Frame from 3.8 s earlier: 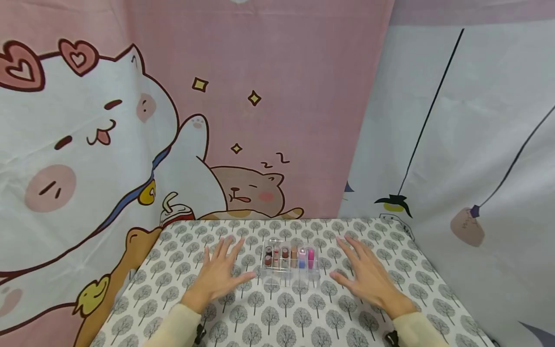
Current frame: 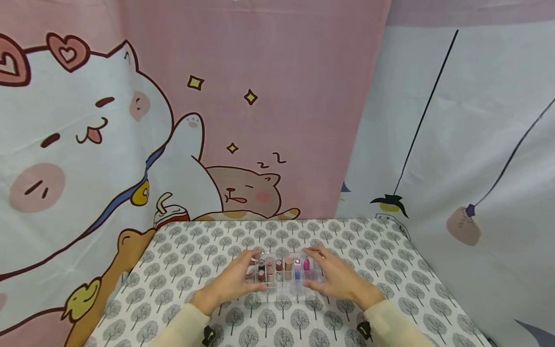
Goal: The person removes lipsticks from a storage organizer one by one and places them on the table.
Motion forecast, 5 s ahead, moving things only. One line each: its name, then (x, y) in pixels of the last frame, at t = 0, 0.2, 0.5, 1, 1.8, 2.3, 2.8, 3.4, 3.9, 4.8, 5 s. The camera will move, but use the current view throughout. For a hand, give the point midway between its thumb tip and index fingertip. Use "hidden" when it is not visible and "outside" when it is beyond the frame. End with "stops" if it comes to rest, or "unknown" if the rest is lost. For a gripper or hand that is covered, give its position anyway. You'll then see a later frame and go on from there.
right hand: (310, 266) (306, 265) (300, 265) (287, 268) (276, 272) (275, 272) (274, 273) (273, 275) (274, 275) (275, 271) (275, 269)

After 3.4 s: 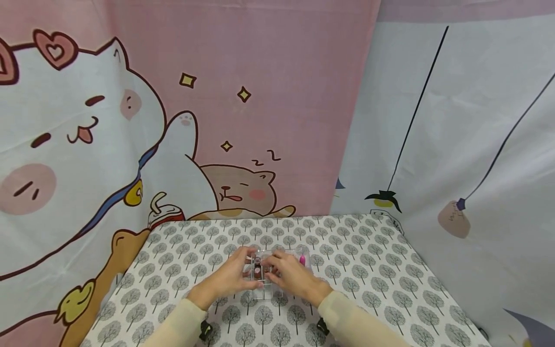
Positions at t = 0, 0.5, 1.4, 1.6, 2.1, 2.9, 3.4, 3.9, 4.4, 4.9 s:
nude pink lipstick with clear cap: (266, 271) (267, 270) (266, 267) (267, 265) (269, 260) (278, 249) (286, 242) (293, 237) (301, 233) (309, 230)
right hand: (270, 272) (270, 272) (271, 268) (271, 266) (273, 260) (280, 249) (288, 241) (297, 234) (305, 229) (313, 226)

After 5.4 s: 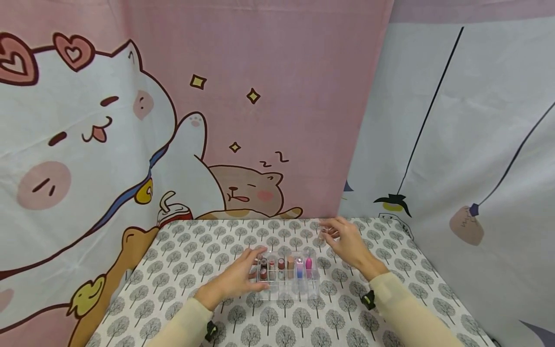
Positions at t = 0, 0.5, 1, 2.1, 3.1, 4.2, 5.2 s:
nude pink lipstick with clear cap: (323, 233) (331, 237) (334, 241) (335, 248) stops
right hand: (327, 231) (336, 235) (339, 238) (340, 244) (340, 246) (341, 242) (331, 243)

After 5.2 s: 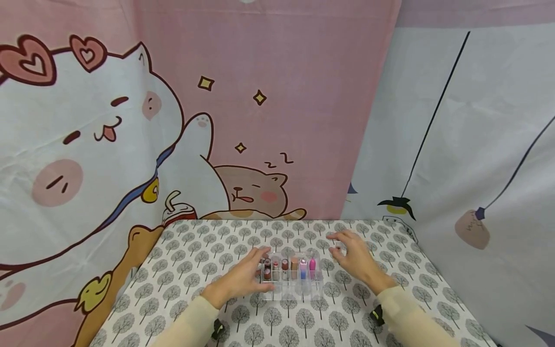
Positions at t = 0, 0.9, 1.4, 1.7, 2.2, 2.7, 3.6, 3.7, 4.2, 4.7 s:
right hand: (335, 244) (316, 252) (297, 258) (289, 264) (279, 270) (274, 273) (273, 274) stops

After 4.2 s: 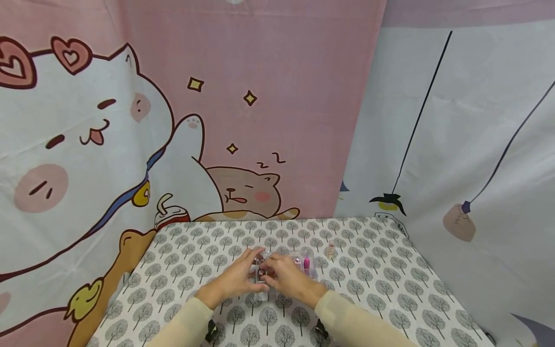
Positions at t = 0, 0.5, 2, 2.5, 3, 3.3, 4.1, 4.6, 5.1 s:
dark red lipstick with clear cap: (262, 274) (263, 273) (265, 268) (266, 264) (270, 259) (273, 257) (284, 249) (294, 246) (302, 243)
right hand: (266, 274) (265, 274) (269, 269) (270, 264) (275, 259) (278, 256) (290, 247) (299, 246) (307, 242)

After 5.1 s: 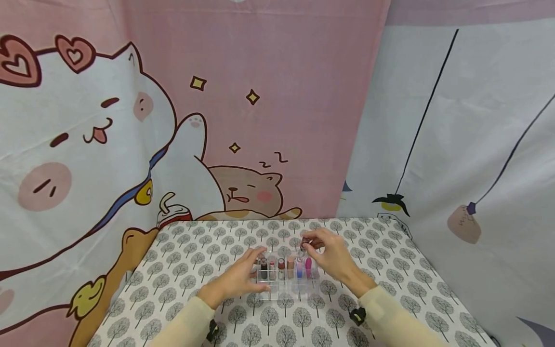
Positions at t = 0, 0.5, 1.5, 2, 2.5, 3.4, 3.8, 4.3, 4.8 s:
dark red lipstick with clear cap: (304, 244) (314, 241) (335, 234) (341, 232) (346, 234) (348, 241) (347, 245) stops
right hand: (309, 242) (319, 239) (341, 230) (348, 231) (353, 233) (353, 239) (352, 243) stops

